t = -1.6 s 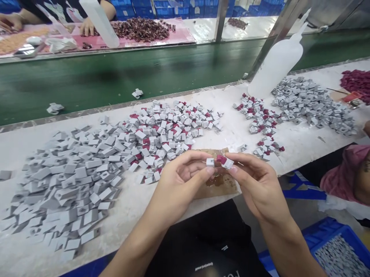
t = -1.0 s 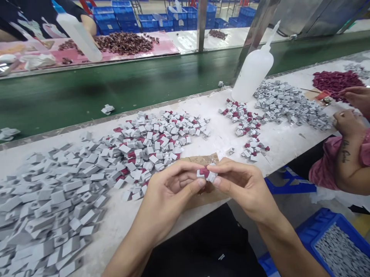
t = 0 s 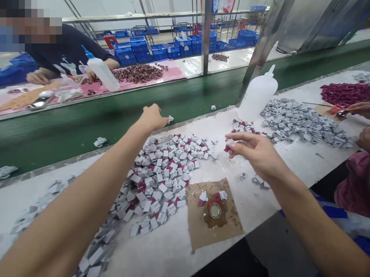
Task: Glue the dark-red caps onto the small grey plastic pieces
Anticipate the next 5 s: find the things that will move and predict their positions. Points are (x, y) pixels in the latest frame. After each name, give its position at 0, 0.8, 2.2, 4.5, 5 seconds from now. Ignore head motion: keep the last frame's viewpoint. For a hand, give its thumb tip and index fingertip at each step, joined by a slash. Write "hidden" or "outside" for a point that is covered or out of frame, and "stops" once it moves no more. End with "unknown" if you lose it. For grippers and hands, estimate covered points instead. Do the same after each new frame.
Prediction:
small grey plastic piece: (168, 119) outside stops
grey piece with dark-red cap: (171, 119) outside stops
grey piece with dark-red cap: (230, 146) (213, 251) (221, 224) (131, 152) (131, 152)
small grey plastic piece: hidden hidden (157, 255) (128, 155) (128, 155)
left hand: (174, 107)/(169, 116) (209, 260)/(221, 238) (159, 259)/(161, 247) (151, 130)/(152, 124) (108, 206)/(108, 195)
right hand: (224, 143)/(222, 138) (213, 242)/(209, 237) (231, 224)/(223, 222) unknown

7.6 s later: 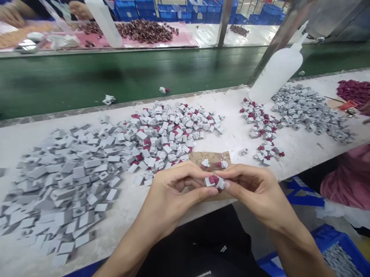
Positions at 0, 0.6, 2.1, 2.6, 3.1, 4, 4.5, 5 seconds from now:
grey piece with dark-red cap: (218, 182) (136, 82) hidden (29, 96) (29, 96) (29, 96) hidden hidden
small grey plastic piece: (208, 182) (128, 81) hidden (16, 95) (16, 95) (16, 95) hidden hidden
grey piece with dark-red cap: (164, 90) hidden (269, 158) (253, 168) (238, 177) (228, 176) (233, 165) (212, 150)
small grey plastic piece: hidden hidden hidden hidden (107, 199) (150, 194) (217, 167) (203, 150)
left hand: (220, 187)/(218, 182) (145, 96)/(143, 91) (99, 83)/(87, 72) (105, 187)/(110, 176) (106, 203)/(101, 201) (156, 197)/(153, 191) (223, 169)/(222, 165) (206, 154)/(208, 148)
right hand: (217, 184)/(215, 178) (143, 90)/(143, 86) (265, 166)/(262, 162) unknown

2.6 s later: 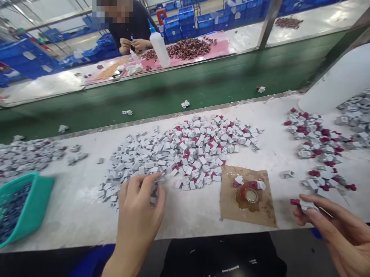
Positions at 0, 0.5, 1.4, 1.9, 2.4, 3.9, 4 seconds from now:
grey piece with dark-red cap: (304, 202) (282, 207) (271, 206) (280, 200) (255, 178) (184, 105) (184, 105)
small grey plastic piece: hidden (158, 194) (190, 200) (257, 190) (242, 171) (181, 107) (181, 107)
left hand: (159, 186)/(161, 177) (157, 197)/(153, 193) (193, 202)/(190, 195) (264, 196)/(262, 190) (245, 177)/(248, 170) (147, 152)/(144, 159) (154, 160)/(151, 158)

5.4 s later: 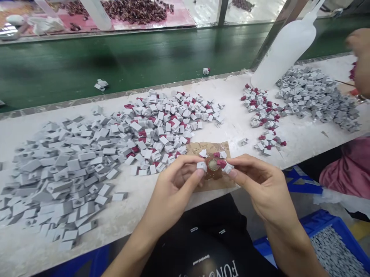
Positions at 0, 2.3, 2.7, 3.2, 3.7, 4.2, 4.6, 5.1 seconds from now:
grey piece with dark-red cap: (225, 165) (132, 67) stops
small grey plastic piece: (201, 166) (127, 68) stops
grey piece with dark-red cap: (206, 71) hidden (233, 163) (219, 169) (226, 161) (226, 160) (211, 138) (170, 78)
small grey plastic piece: hidden hidden (123, 161) (163, 188) (189, 171) (214, 161) (200, 143) (166, 79)
left hand: (205, 168)/(206, 164) (97, 149)/(95, 149) (120, 166)/(113, 164) (159, 193)/(159, 193) (192, 176)/(191, 171) (220, 166)/(221, 160) (205, 148)/(210, 144) (168, 83)/(166, 83)

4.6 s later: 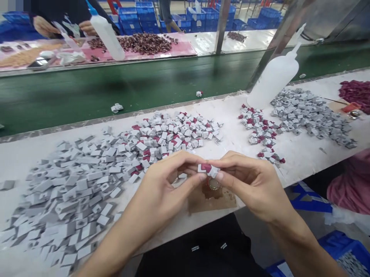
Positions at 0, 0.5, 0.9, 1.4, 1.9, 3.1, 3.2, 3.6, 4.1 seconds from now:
grey piece with dark-red cap: (210, 169) (175, 103) (176, 95) (140, 119) stops
small grey plastic piece: (201, 168) (171, 104) (161, 109) (136, 121) stops
grey piece with dark-red cap: (199, 94) (199, 94) (190, 83) (160, 149) (227, 215) (215, 194) (219, 195) (227, 187) (227, 181)
small grey plastic piece: hidden hidden hidden hidden hidden (171, 212) (194, 194) (215, 179) (217, 178)
left hand: (206, 171)/(211, 168) (173, 107)/(172, 107) (180, 83)/(177, 87) (202, 152)/(201, 151) (140, 230)/(146, 210) (174, 212)/(172, 209) (198, 196)/(195, 192) (223, 181)/(220, 176) (218, 181)/(224, 179)
right hand: (211, 173)/(206, 165) (198, 100)/(190, 96) (191, 93)/(187, 90) (201, 149)/(202, 143) (239, 211)/(237, 200) (225, 192)/(217, 188) (227, 189)/(222, 183) (230, 182)/(230, 177) (225, 183)/(222, 177)

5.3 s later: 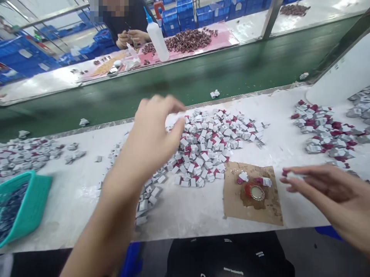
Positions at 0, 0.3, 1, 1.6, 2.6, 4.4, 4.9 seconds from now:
grey piece with dark-red cap: (291, 175) (286, 182) (274, 200) (288, 201) (255, 112) (206, 98) (206, 98)
small grey plastic piece: hidden hidden (202, 204) (242, 195) (246, 110) (202, 100) (202, 100)
grey piece with dark-red cap: (304, 75) (304, 75) (304, 75) (304, 75) (304, 75) (294, 200) (270, 200)
small grey plastic piece: hidden hidden hidden hidden hidden (162, 178) (179, 190)
left hand: (186, 117)/(188, 112) (175, 162)/(169, 161) (204, 209)/(208, 203) (251, 201)/(248, 192) (256, 109)/(248, 106) (163, 187)/(164, 178) (180, 195)/(178, 191)

